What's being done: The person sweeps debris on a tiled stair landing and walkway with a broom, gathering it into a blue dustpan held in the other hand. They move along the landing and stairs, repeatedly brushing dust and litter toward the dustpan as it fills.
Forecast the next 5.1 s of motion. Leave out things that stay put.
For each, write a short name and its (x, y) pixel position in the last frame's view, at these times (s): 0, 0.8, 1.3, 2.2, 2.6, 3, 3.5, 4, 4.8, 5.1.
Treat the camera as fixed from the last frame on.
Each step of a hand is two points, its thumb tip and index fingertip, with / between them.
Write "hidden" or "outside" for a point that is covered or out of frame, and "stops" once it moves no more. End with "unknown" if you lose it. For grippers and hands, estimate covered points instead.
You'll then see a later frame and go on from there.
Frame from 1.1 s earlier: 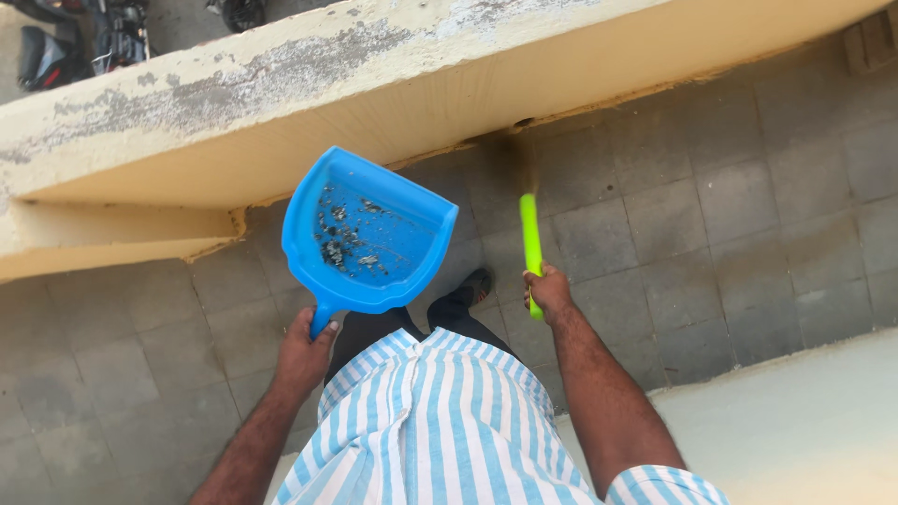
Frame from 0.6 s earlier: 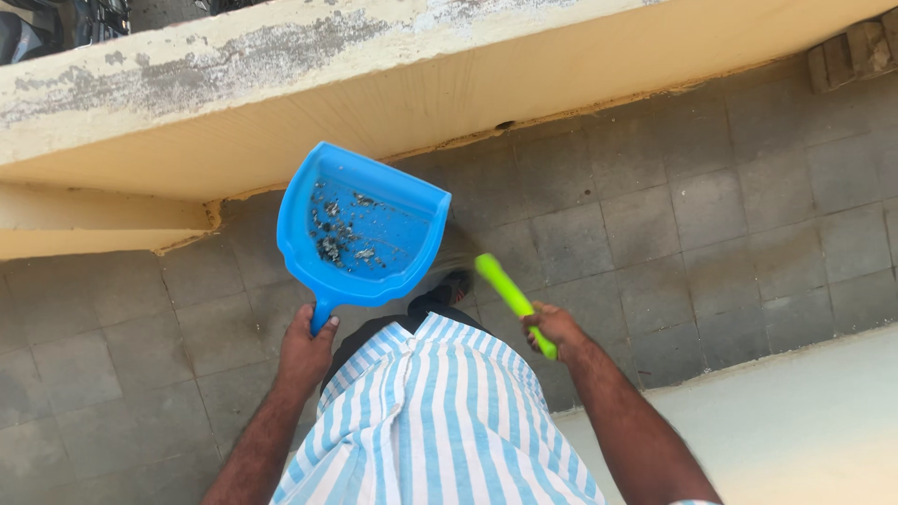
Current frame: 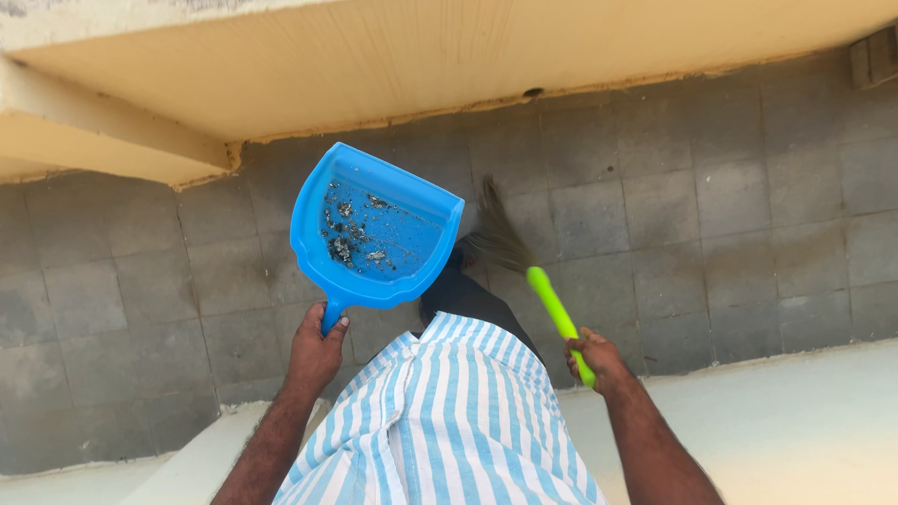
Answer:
blue plastic dustpan: (375, 231) (431, 279) (474, 263) (453, 300) (472, 291) (475, 262) (449, 213) (481, 130) (556, 115) (648, 108)
broom with lime green handle: (542, 283) (585, 328) (570, 289) (527, 289) (605, 198) (593, 186) (525, 167) (662, 132) (756, 129) (746, 145)
left hand: (344, 321)/(337, 311) (391, 361)/(383, 348) (449, 350)/(440, 341) (483, 389)/(472, 384) (495, 383)/(483, 380) (495, 353)/(484, 350) (459, 301)/(447, 297) (450, 213)/(438, 200) (528, 194)/(515, 187) (629, 188)/(615, 181)
right hand: (563, 335)/(580, 319) (565, 352)/(565, 353) (607, 378)/(615, 342) (574, 313)/(564, 293) (631, 240)/(631, 243) (632, 253)/(629, 247) (559, 212)/(558, 197) (659, 215)/(661, 222) (726, 213)/(735, 211) (790, 234)/(776, 216)

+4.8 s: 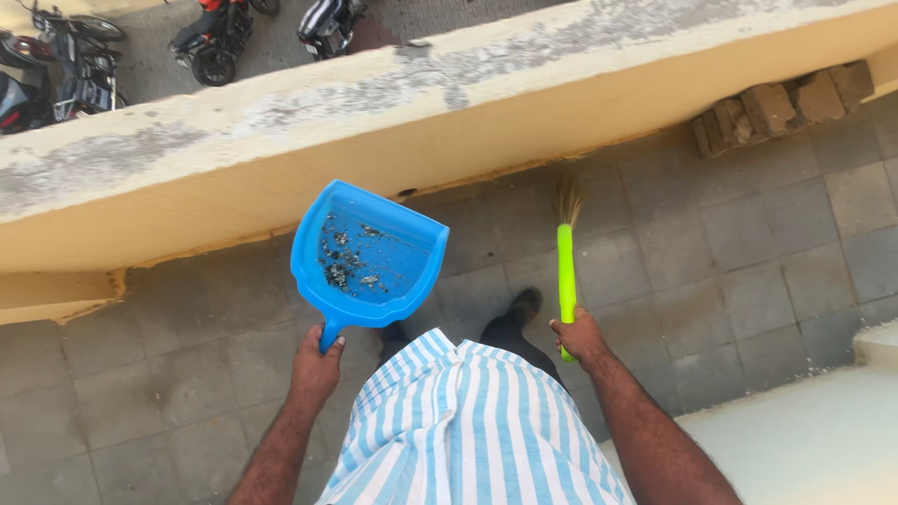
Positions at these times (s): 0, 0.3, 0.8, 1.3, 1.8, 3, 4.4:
blue plastic dustpan: (366, 258) (446, 245) (487, 238) (542, 215) (588, 200) (748, 171) (812, 191)
broom with lime green handle: (565, 241) (561, 255) (671, 203) (645, 304) (703, 289) (718, 400) (817, 275)
left hand: (340, 340)/(332, 331) (431, 326)/(422, 317) (475, 323)/(464, 315) (507, 292)/(496, 284) (539, 263)/(530, 255) (680, 179)/(672, 170) (763, 230)/(749, 221)
right hand: (550, 322)/(561, 317) (603, 341)/(600, 317) (670, 262)/(670, 253) (623, 324)/(624, 330) (647, 359)/(669, 357) (698, 390)/(686, 396) (794, 354)/(805, 353)

